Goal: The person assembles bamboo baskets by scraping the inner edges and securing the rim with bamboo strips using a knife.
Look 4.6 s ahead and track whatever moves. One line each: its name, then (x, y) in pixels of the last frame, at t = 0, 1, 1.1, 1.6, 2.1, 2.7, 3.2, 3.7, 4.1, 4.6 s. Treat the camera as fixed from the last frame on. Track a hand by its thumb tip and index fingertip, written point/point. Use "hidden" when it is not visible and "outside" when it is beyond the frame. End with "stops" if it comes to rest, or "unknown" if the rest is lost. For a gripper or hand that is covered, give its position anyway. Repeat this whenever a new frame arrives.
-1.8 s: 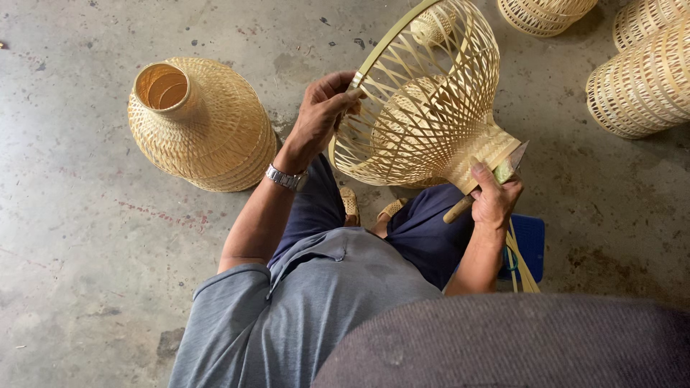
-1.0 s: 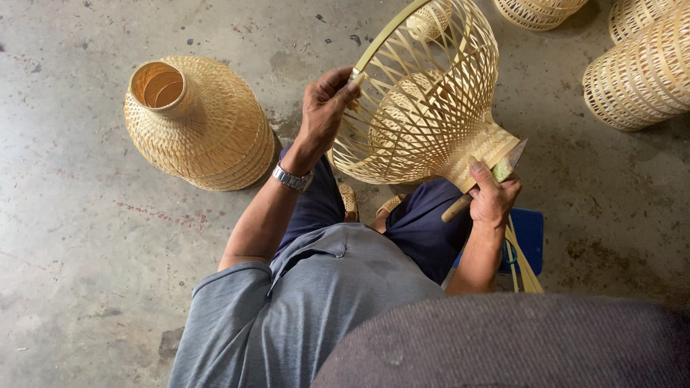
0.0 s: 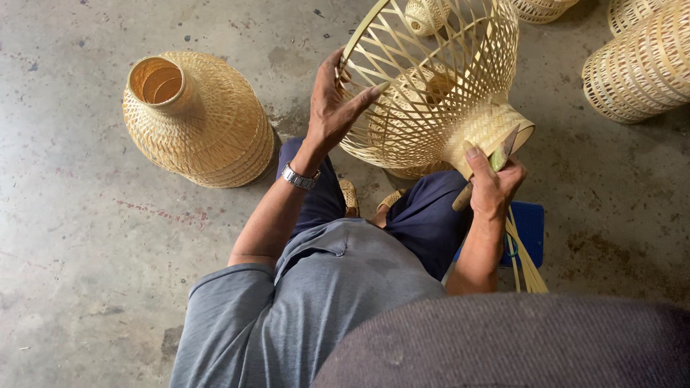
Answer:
open-weave flared bamboo basket: (433, 84) (450, 67) (452, 65) (459, 66) (449, 56) (445, 58) (431, 81) (419, 86) (450, 65) (449, 62)
wooden-handled knife: (487, 172) (519, 134) (521, 129) (525, 122) (511, 138) (497, 148) (514, 130) (509, 126) (504, 140) (492, 157)
left hand: (381, 93)/(345, 48) (359, 67)/(359, 52) (360, 70)/(354, 48) (390, 92)/(381, 74) (337, 66)/(351, 57) (330, 63)/(345, 62) (333, 84)/(376, 72) (334, 103)/(380, 89) (355, 70)/(320, 19) (362, 66)/(341, 3)
right hand: (472, 150)/(473, 151) (497, 113)/(498, 113) (498, 107)/(500, 110) (500, 102)/(502, 104) (489, 112)/(502, 137) (478, 119)/(491, 148) (490, 112)/(508, 138) (482, 110)/(486, 119) (467, 118)/(488, 141) (452, 133)/(466, 143)

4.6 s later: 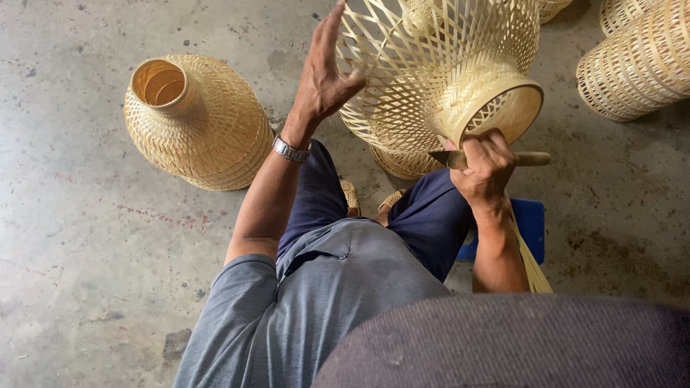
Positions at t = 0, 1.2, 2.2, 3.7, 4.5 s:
open-weave flared bamboo basket: (444, 65) (434, 61) (447, 58) (443, 52) (387, 40)
wooden-handled knife: (488, 158) (479, 173) (483, 169) (509, 164) (422, 122)
left hand: (358, 70)/(336, 8) (323, 52)/(328, 36) (332, 31)/(351, 30) (348, 46)/(357, 34) (359, 57)/(368, 45)
right hand: (449, 135)/(463, 146) (445, 154)/(462, 169) (454, 144)/(464, 152) (501, 148)/(516, 132) (387, 99)/(413, 53)

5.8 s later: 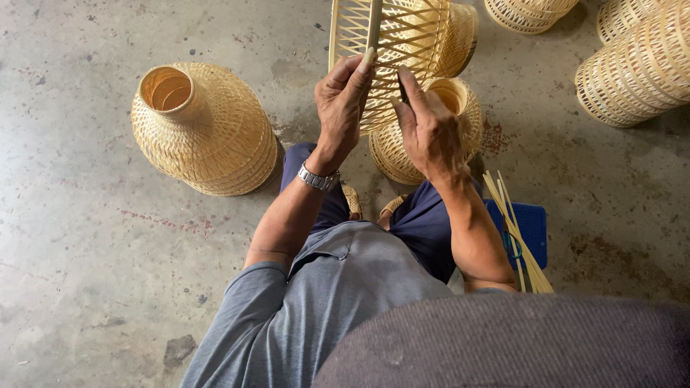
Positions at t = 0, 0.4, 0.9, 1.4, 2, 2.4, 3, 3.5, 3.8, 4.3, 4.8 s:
open-weave flared bamboo basket: (399, 48) (396, 48) (389, 56) (409, 56) (415, 51) (394, 43) (389, 51) (390, 44) (387, 44) (383, 44) (380, 43)
wooden-handled knife: (429, 127) (426, 127) (456, 135) (473, 125) (472, 136) (457, 122) (470, 114) (460, 120) (459, 120) (455, 123) (446, 118)
left hand: (365, 68)/(373, 59) (367, 69)/(375, 60) (368, 67)/(376, 59) (359, 54)/(368, 46) (350, 49)/(362, 35) (368, 47)/(379, 35) (371, 51)/(380, 40) (370, 50)/(380, 38) (370, 51)/(379, 39) (380, 57)/(387, 43) (373, 57)/(380, 41)
right hand: (397, 103)/(411, 66) (390, 105)/(415, 61) (411, 100)/(393, 74) (421, 93)/(413, 70) (434, 105)/(447, 68) (396, 94)/(413, 41) (416, 77)/(401, 48) (412, 85)/(423, 47) (414, 83)/(426, 44) (403, 83)/(424, 27) (403, 87)/(422, 35)

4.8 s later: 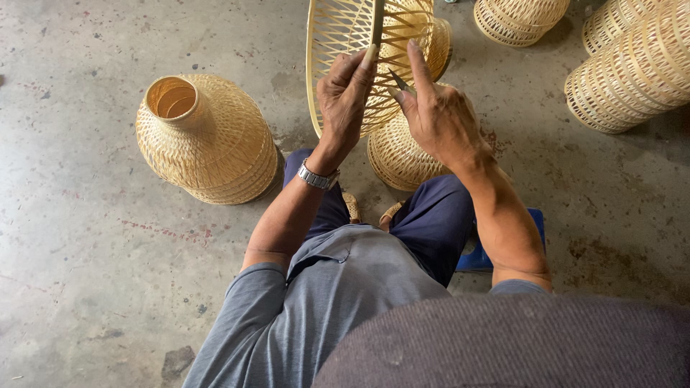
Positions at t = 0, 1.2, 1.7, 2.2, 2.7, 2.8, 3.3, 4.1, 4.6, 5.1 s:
open-weave flared bamboo basket: (377, 52) (377, 50) (379, 50) (378, 53) (382, 57) (382, 57) (371, 59) (397, 62) (405, 67) (403, 69)
wooden-handled knife: (442, 123) (440, 126) (442, 125) (441, 126) (446, 130) (446, 129) (446, 127) (489, 122) (514, 113) (502, 106)
left hand: (371, 64)/(377, 50) (368, 64)/(374, 52) (368, 66)/(374, 52) (372, 67)/(378, 55) (373, 68)/(380, 53) (373, 67)/(381, 54) (372, 66)/(382, 58) (364, 56)/(377, 53) (377, 52)/(389, 53) (379, 58)/(391, 57)
right hand: (399, 93)/(417, 43) (398, 98)/(420, 50) (401, 96)/(425, 49) (398, 97)/(420, 50) (392, 102)/(402, 58) (393, 101)/(398, 60) (396, 99)/(394, 68) (422, 93)/(410, 56) (438, 83)/(411, 48) (427, 79)/(397, 62)

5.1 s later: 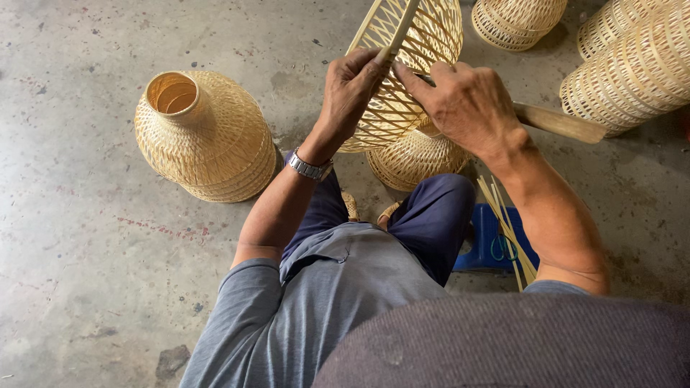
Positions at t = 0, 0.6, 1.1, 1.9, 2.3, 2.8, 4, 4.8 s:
open-weave flared bamboo basket: (405, 70) (410, 78) (413, 83) (410, 57) (426, 59) (423, 65) (429, 70) (435, 71)
wooden-handled knife: (503, 108) (487, 110) (495, 110) (475, 145) (494, 143) (487, 151) (493, 155) (496, 158)
left hand: (382, 58)/(394, 58) (384, 63)/(394, 66) (384, 68)/(393, 68) (323, 65)/(331, 53) (321, 83)/(331, 67) (321, 88)/(328, 75) (331, 89)/(339, 71) (334, 90)/(343, 65)
right hand: (430, 80)/(399, 63) (426, 84)/(395, 70) (441, 62)/(443, 33) (473, 95)/(485, 108) (492, 92)/(502, 107) (484, 100)/(495, 114) (490, 108)/(499, 119) (493, 116)/(499, 125)

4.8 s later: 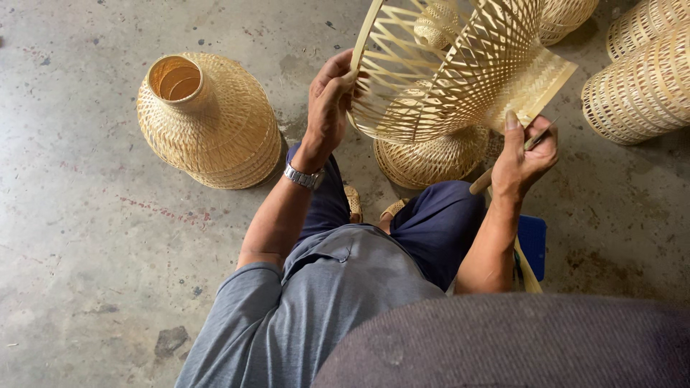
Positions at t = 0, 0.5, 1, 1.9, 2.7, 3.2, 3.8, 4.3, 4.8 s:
open-weave flared bamboo basket: (455, 65) (452, 66) (452, 68) (456, 73) (457, 73) (452, 75) (452, 75) (441, 77) (454, 74)
wooden-handled knife: (512, 160) (510, 162) (508, 165) (510, 167) (511, 168) (507, 169) (509, 168) (497, 174) (506, 169)
left hand: (348, 79)/(360, 54) (349, 73)/(357, 50) (355, 72)/(357, 53) (361, 61)/(369, 48) (361, 85)/(365, 45) (359, 78)/(362, 62) (359, 72)/(365, 54) (352, 79)/(359, 66) (404, 95)/(395, 61)
right hand: (513, 115)/(518, 125) (508, 119)/(515, 130) (507, 122)/(513, 130) (510, 129)/(515, 134) (516, 127)/(522, 134) (510, 129)/(511, 133) (507, 129)/(514, 132) (492, 132)/(499, 145) (499, 130)/(510, 157)

